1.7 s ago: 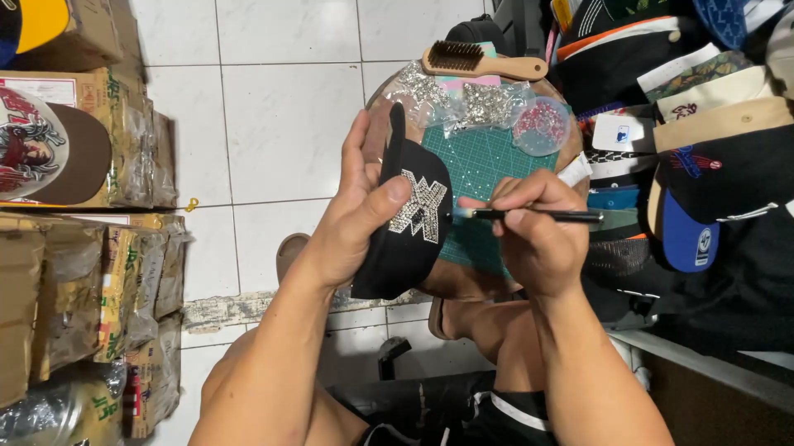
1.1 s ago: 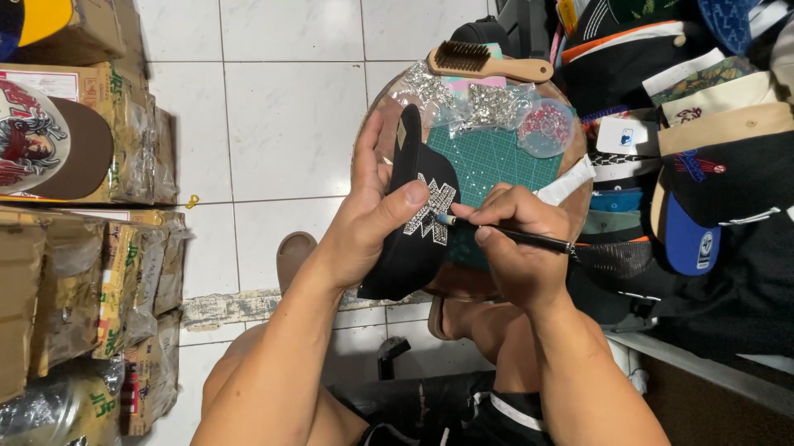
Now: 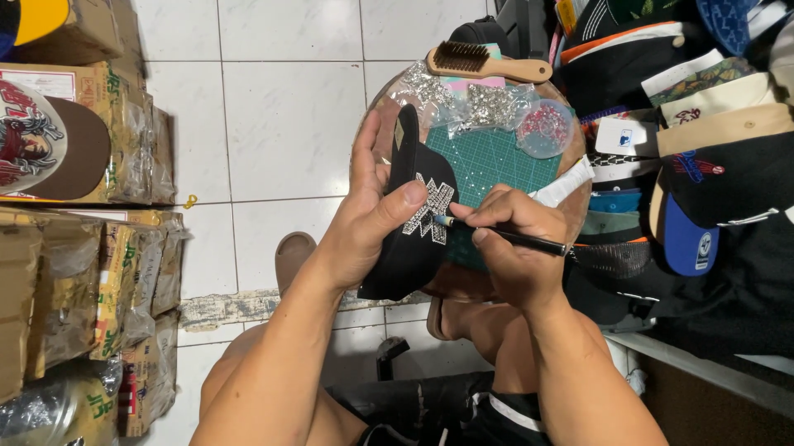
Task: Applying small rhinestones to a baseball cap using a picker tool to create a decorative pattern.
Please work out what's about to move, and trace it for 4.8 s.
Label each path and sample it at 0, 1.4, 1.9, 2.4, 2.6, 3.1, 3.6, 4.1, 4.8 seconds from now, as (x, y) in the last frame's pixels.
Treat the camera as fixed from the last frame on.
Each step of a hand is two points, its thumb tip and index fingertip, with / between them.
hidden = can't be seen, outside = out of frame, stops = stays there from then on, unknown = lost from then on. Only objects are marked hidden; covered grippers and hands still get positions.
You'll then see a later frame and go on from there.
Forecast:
black baseball cap with rhinestone logo: (413, 213) (428, 203) (428, 203) (393, 177) (351, 162) (355, 162) (360, 167) (366, 166) (370, 167)
black rhinestone picker pen with blue tip: (502, 234) (505, 245) (506, 245) (579, 154) (530, 172) (484, 180) (495, 176) (513, 169) (518, 182)
left hand: (414, 186)/(373, 114) (414, 202)/(385, 103) (412, 199)/(386, 103) (361, 182)/(339, 86) (301, 170)/(286, 73) (316, 171)/(291, 77) (321, 166)/(296, 74) (332, 167)/(303, 73) (335, 169)/(306, 76)
right hand: (476, 225)/(474, 229) (482, 226)/(479, 237) (479, 227)/(478, 240) (592, 151)/(584, 133) (505, 180)/(503, 169) (469, 194)/(474, 186) (490, 173)/(487, 175) (494, 176)/(494, 170) (512, 179)/(499, 177)

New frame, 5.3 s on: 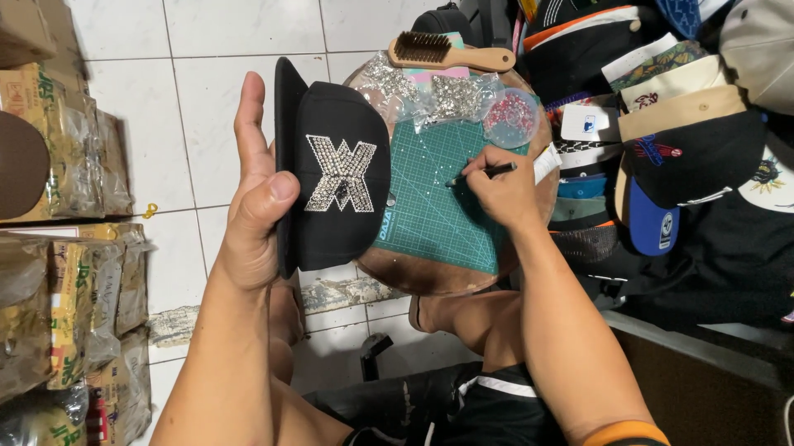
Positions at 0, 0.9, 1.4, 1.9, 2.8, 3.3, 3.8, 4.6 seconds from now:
black baseball cap with rhinestone logo: (331, 171) (372, 201) (385, 204) (381, 201) (384, 197) (384, 197) (386, 189) (325, 158)
black rhinestone picker pen with blue tip: (483, 175) (516, 198) (484, 217) (472, 222) (474, 224) (472, 226) (571, 190) (496, 167)
left hand: (293, 181)/(256, 73) (354, 193)/(316, 103) (379, 203)/(339, 104) (379, 204)/(335, 105) (386, 205)/(336, 107) (386, 207)/(338, 107) (349, 208)/(331, 97) (274, 182)/(248, 66)
right hand: (475, 170)/(467, 178) (515, 195)/(485, 190) (452, 212)/(444, 214) (438, 213)/(436, 216) (440, 213)/(438, 219) (437, 213)/(436, 219) (556, 181)/(561, 162) (483, 171)/(479, 160)

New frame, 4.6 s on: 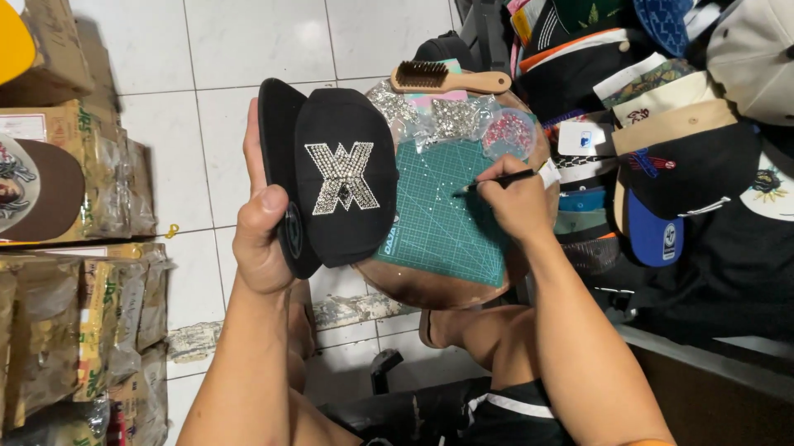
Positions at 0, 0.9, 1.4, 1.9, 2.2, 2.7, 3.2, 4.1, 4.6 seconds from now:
black baseball cap with rhinestone logo: (329, 177) (348, 182) (350, 183) (369, 199) (376, 202) (369, 199) stops
black rhinestone picker pen with blue tip: (496, 182) (475, 187) (483, 182) (512, 174) (510, 176) (487, 175) (496, 172) (512, 163) (507, 154)
left hand: (282, 200)/(261, 99) (314, 206)/(281, 106) (321, 205)/(290, 105) (340, 193)/(307, 120) (352, 191)/(315, 116) (340, 188)/(307, 115) (332, 195)/(299, 122) (341, 196)/(309, 124) (338, 196)/(306, 120)
right hand: (484, 186)/(480, 176) (459, 190)/(456, 185) (471, 180)/(467, 178) (525, 168)/(514, 174) (525, 169)/(515, 176) (501, 169)/(487, 166) (514, 169)/(506, 167) (538, 144)/(479, 158) (492, 159)/(481, 163)

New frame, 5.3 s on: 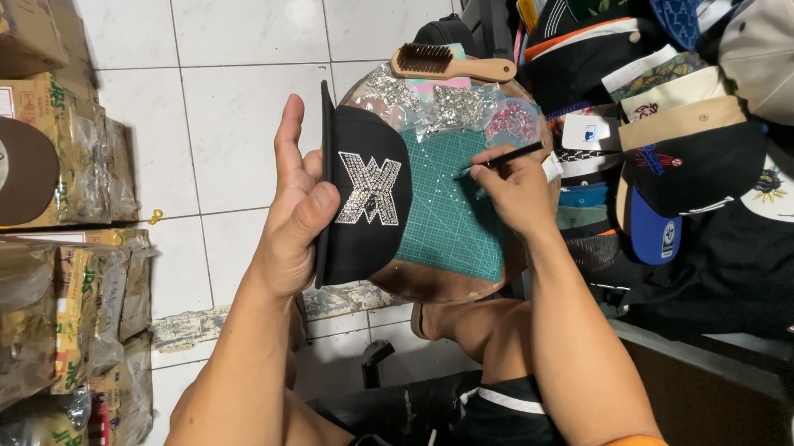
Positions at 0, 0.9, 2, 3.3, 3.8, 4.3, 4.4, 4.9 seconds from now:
black baseball cap with rhinestone logo: (362, 191) (364, 192) (365, 193) (401, 210) (401, 209) (402, 207) (402, 207) (395, 200)
black rhinestone picker pen with blue tip: (499, 161) (486, 173) (502, 166) (482, 213) (479, 220) (483, 217) (481, 218) (597, 170)
left hand: (333, 189)/(300, 106) (335, 191)/(299, 107) (342, 192)/(303, 106) (403, 211)/(363, 126) (405, 211)/(363, 126) (407, 209)/(365, 124) (405, 209)/(364, 124) (382, 209)/(346, 112)
right hand: (474, 171)/(476, 160) (472, 184)/(471, 178) (484, 170)/(483, 164) (443, 216)/(447, 213) (438, 219)/(442, 220) (444, 218)/(446, 217) (441, 218)/(444, 218) (564, 165)/(578, 158)

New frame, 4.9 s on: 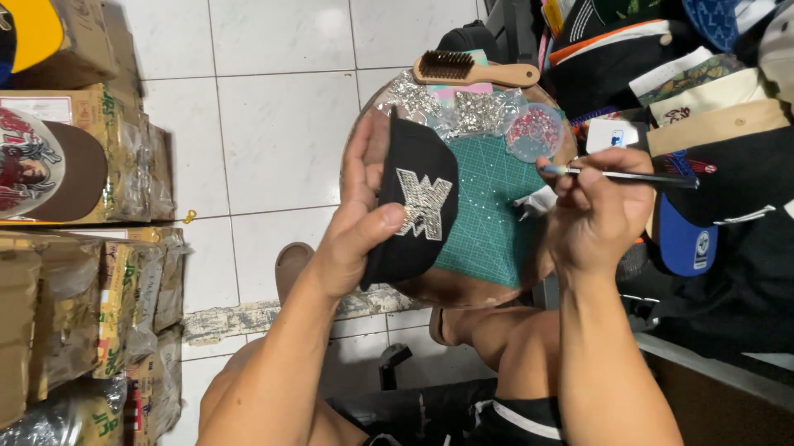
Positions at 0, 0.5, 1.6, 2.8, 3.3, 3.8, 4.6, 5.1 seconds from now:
black baseball cap with rhinestone logo: (412, 203) (359, 167) (375, 174) (422, 204) (420, 212) (414, 210) stops
black rhinestone picker pen with blue tip: (620, 176) (498, 181) (523, 168) (517, 213) (507, 215) (498, 219) (504, 213) (494, 220)
left hand: (398, 211)/(366, 117) (326, 175)/(289, 90) (349, 177)/(304, 100) (397, 197)/(364, 125) (396, 187)/(363, 131) (400, 187)/(357, 120) stops
right hand: (585, 170)/(600, 163) (484, 183)/(484, 183) (506, 170)/(510, 168) (482, 211)/(486, 205) (473, 211)/(476, 211) (462, 213)/(465, 215) (470, 206)/(472, 209) (456, 213)/(458, 214)

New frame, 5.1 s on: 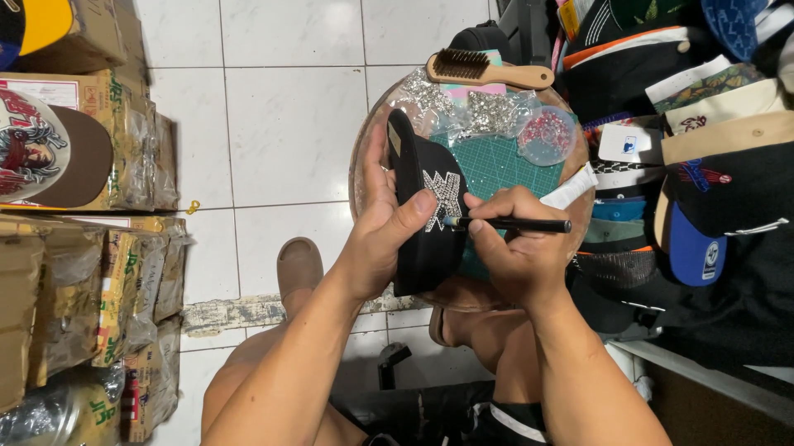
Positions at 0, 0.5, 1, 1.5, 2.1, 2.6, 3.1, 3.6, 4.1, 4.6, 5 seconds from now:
black baseball cap with rhinestone logo: (428, 211) (430, 209) (373, 171) (363, 170) (361, 173) (365, 174) stops
black rhinestone picker pen with blue tip: (507, 224) (518, 224) (535, 176) (480, 195) (494, 192) (498, 184) (478, 199) (474, 192) (503, 193) (531, 186) (498, 206)
left hand: (421, 189)/(371, 113) (419, 197)/(374, 122) (343, 161)/(302, 97) (333, 159)/(292, 97) (332, 162)/(291, 101) (338, 161)/(292, 102) (339, 161)/(295, 101) stops
right hand: (470, 216)/(471, 217) (480, 211)/(483, 213) (512, 165)/(501, 152) (463, 200)/(467, 195) (473, 199)/(480, 188) (489, 184)/(487, 181) (458, 204)/(471, 200) (468, 192)/(464, 196) (488, 189)/(488, 191) (511, 188)/(498, 181) (489, 210)/(482, 210)

